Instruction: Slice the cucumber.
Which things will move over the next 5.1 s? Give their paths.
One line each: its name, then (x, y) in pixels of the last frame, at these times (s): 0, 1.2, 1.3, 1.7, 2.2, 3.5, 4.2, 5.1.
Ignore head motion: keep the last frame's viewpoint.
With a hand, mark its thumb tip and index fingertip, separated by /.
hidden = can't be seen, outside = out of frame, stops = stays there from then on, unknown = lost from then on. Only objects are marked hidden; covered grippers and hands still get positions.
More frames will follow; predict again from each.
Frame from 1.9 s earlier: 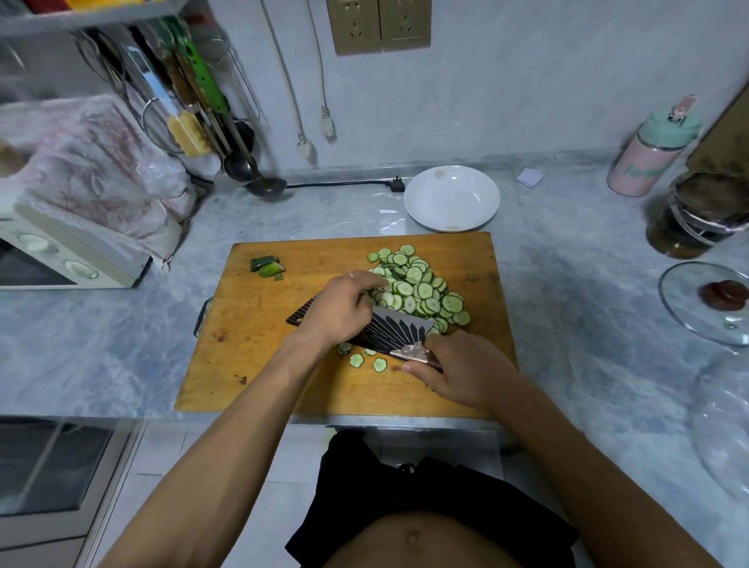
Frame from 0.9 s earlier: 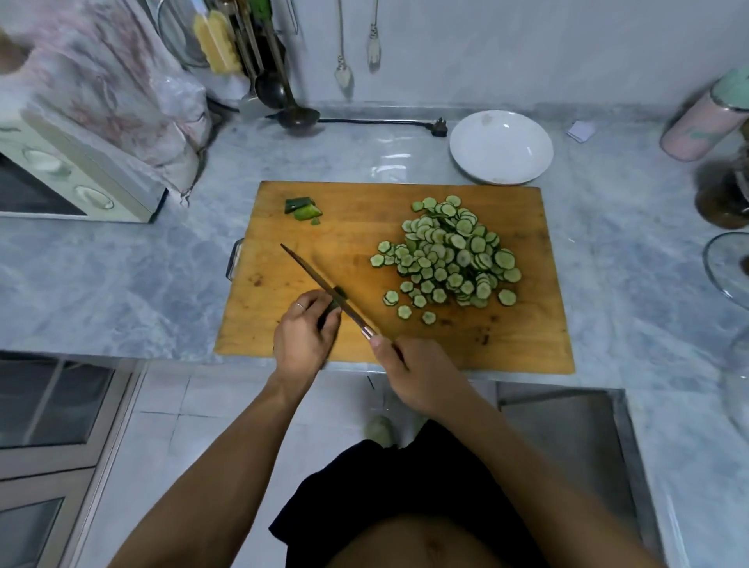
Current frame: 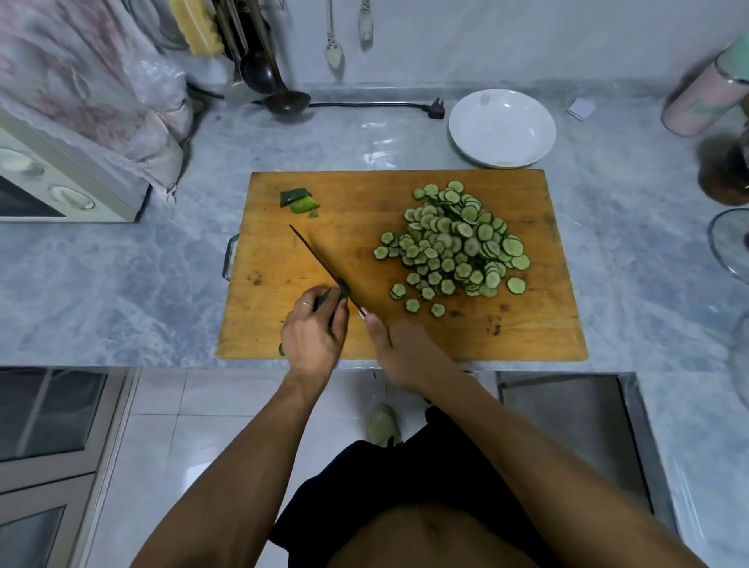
kitchen knife with patterned blade: (334, 276) (333, 277) (334, 281) (336, 277) (334, 280) (325, 284) (327, 293) (315, 284)
dark green cucumber: (320, 305) (326, 316) (327, 318) (326, 321) (323, 323) (317, 321) stops
left hand: (339, 304)/(337, 293) (337, 302)/(336, 297) (337, 301)/(335, 297) (338, 302)/(335, 296) (333, 305)/(337, 298) (330, 308)/(335, 302) (325, 310)/(331, 304) (323, 313)/(333, 311)
right hand: (367, 313)/(381, 359) (364, 312)/(380, 357) (370, 319)/(386, 366) (369, 312)/(386, 364) (367, 318)/(384, 367) (356, 319)/(375, 366) (363, 336)/(381, 381) (348, 317)/(369, 366)

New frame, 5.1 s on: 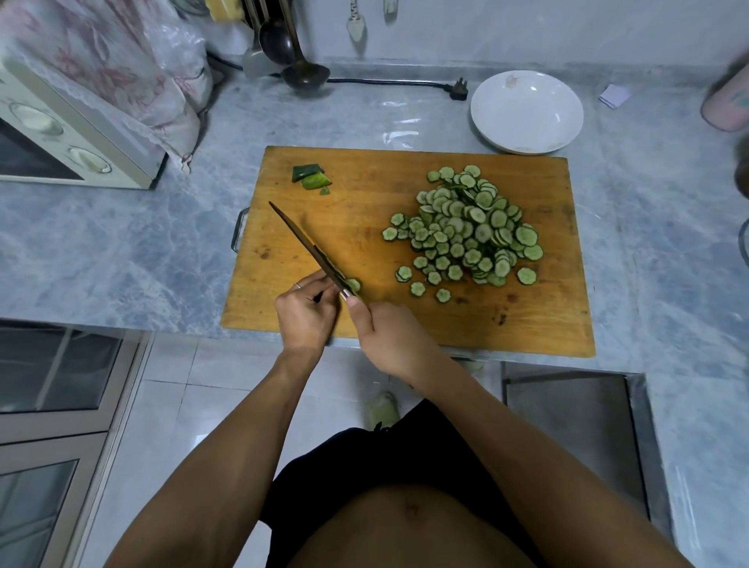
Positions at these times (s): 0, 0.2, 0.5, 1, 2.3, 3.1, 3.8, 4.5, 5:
kitchen knife with patterned blade: (318, 258) (319, 254) (325, 256) (333, 275) (395, 251) (468, 255) (465, 254) (378, 236) (343, 242)
dark green cucumber: (316, 299) (318, 302) (319, 299) (319, 300) (318, 296) (318, 296) (318, 296) (324, 289) (329, 269)
left hand: (327, 290)/(337, 289) (330, 289)/(337, 285) (330, 293)/(334, 280) (331, 290)/(339, 287) (361, 322)/(371, 311) (457, 258)/(461, 248) (413, 230)/(429, 217) (335, 295)/(326, 280) (342, 270)/(340, 257)
right hand: (350, 294)/(367, 344) (349, 286)/(359, 331) (355, 289)/(368, 339) (368, 318)/(382, 366) (436, 284)/(451, 332) (492, 279)/(524, 280) (493, 290)/(519, 288) (417, 291)/(449, 326) (374, 283)/(376, 333)

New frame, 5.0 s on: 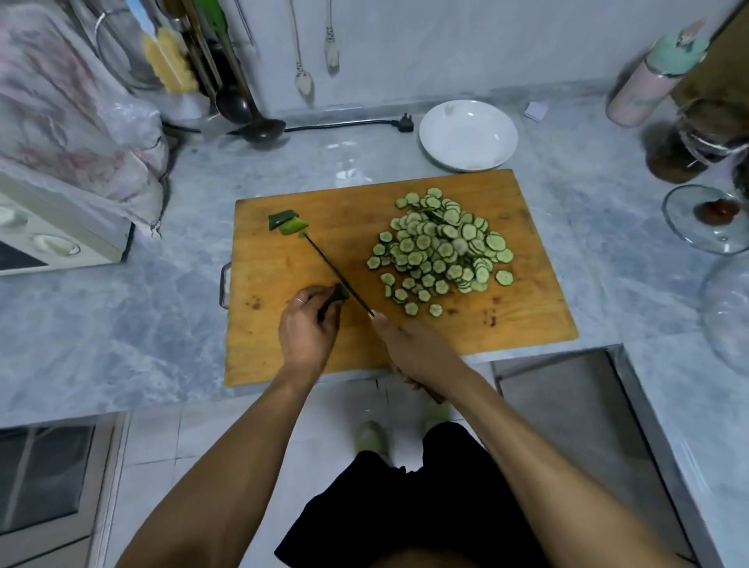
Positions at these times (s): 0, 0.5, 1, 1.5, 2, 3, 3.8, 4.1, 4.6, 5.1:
kitchen knife with patterned blade: (342, 279) (328, 286) (326, 272) (326, 281) (326, 277) (328, 288) (329, 291) (325, 290) stops
left hand: (337, 305)/(332, 293) (329, 301)/(332, 292) (331, 303)/(333, 294) (329, 304)/(332, 296) (328, 301)/(333, 297) (326, 306)/(335, 300) stops
right hand: (377, 311)/(389, 358) (364, 322)/(374, 375) (355, 306)/(364, 358) (361, 323)/(370, 376) (355, 311)/(360, 362) (361, 330)/(373, 382) (362, 332)/(375, 384) (356, 328)/(369, 375) (361, 328)/(379, 380) (357, 316)/(368, 359)

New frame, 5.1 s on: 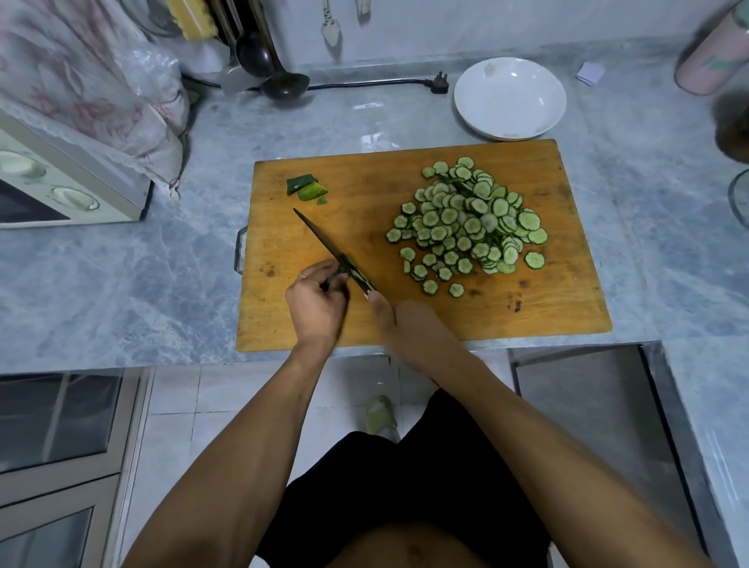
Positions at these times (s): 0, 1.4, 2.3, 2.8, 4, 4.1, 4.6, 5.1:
kitchen knife with patterned blade: (339, 256) (333, 264) (324, 262) (325, 259) (319, 254) (317, 255) (306, 254) (310, 267)
dark green cucumber: (326, 283) (322, 284) (318, 286) (319, 286) (315, 287) (315, 288) (314, 295) (312, 297)
left hand: (338, 280)/(339, 269) (326, 285)/(331, 273) (321, 290)/(331, 280) (324, 287)/(327, 273) (324, 286)/(321, 273) (323, 286)/(320, 273) (323, 293)/(328, 280) (317, 297)/(322, 283)
right hand: (372, 290)/(380, 336) (371, 303)/(392, 350) (366, 296)/(380, 345) (366, 297)/(386, 347) (356, 283)/(379, 337) (358, 289)/(384, 343) (344, 288)/(359, 327) (352, 301)/(381, 349)

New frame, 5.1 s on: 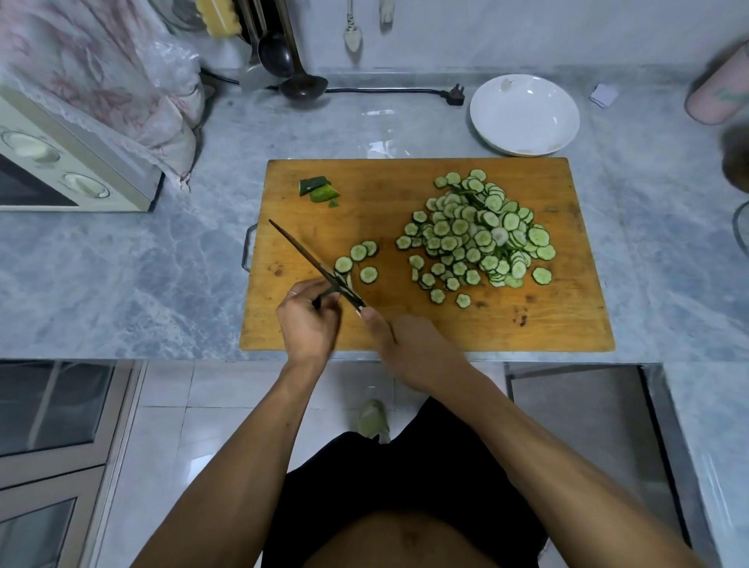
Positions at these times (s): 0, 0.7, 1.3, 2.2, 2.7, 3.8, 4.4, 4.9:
kitchen knife with patterned blade: (323, 271) (346, 262) (324, 278) (345, 260) (369, 251) (438, 270) (449, 267) (437, 265)
dark green cucumber: (320, 300) (326, 290) (320, 300) (303, 296) (311, 297) hidden hidden hidden
left hand: (325, 299)/(330, 286) (325, 292)/(326, 277) (327, 300)/(327, 288) (307, 299)/(304, 281) (303, 270)/(311, 259) (426, 248)/(454, 244) (419, 238)/(451, 224) (386, 224)/(416, 199)
right hand: (363, 307)/(389, 357) (388, 294)/(409, 349) (367, 312)/(397, 364) (377, 281)/(393, 335) (416, 297)/(451, 326) (465, 296)/(496, 296) (478, 297)/(507, 299) (470, 297)/(500, 307)

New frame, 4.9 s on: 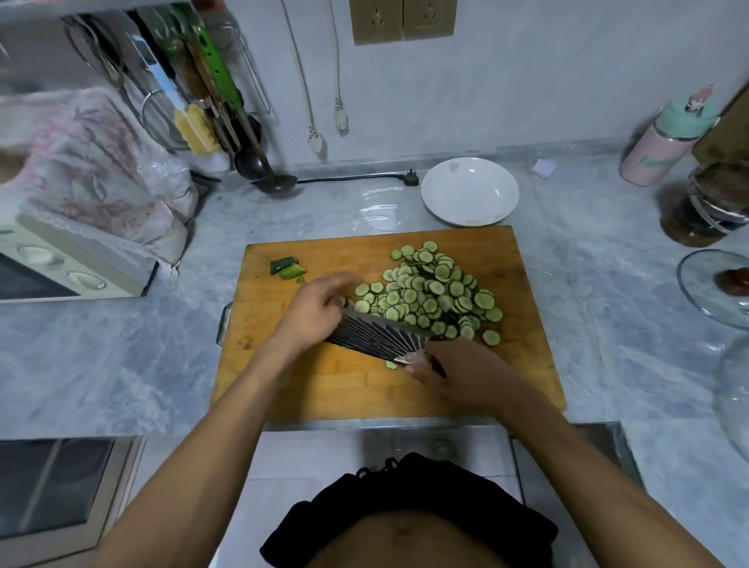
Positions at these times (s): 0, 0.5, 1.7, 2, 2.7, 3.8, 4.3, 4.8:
kitchen knife with patterned blade: (374, 336) (293, 331) (239, 360) (241, 356) (245, 341) (225, 352) (234, 345) (296, 324)
dark green cucumber: hidden (270, 366) (261, 376) (260, 374) (263, 364) (254, 376) (258, 374) (249, 362)
left hand: (331, 301)/(357, 277) (282, 369)/(277, 357) (262, 367)/(273, 360) (262, 365)/(270, 354) (261, 364)/(267, 351) (258, 367)/(274, 366) (258, 369)/(270, 363) (246, 352)/(244, 338)
right hand: (404, 365)/(438, 373) (331, 360)/(364, 393) (279, 389)/(308, 427) (281, 381)/(308, 422) (283, 369)/(305, 411) (264, 381)/(280, 427) (266, 380)/(279, 419) (332, 361)/(366, 388)

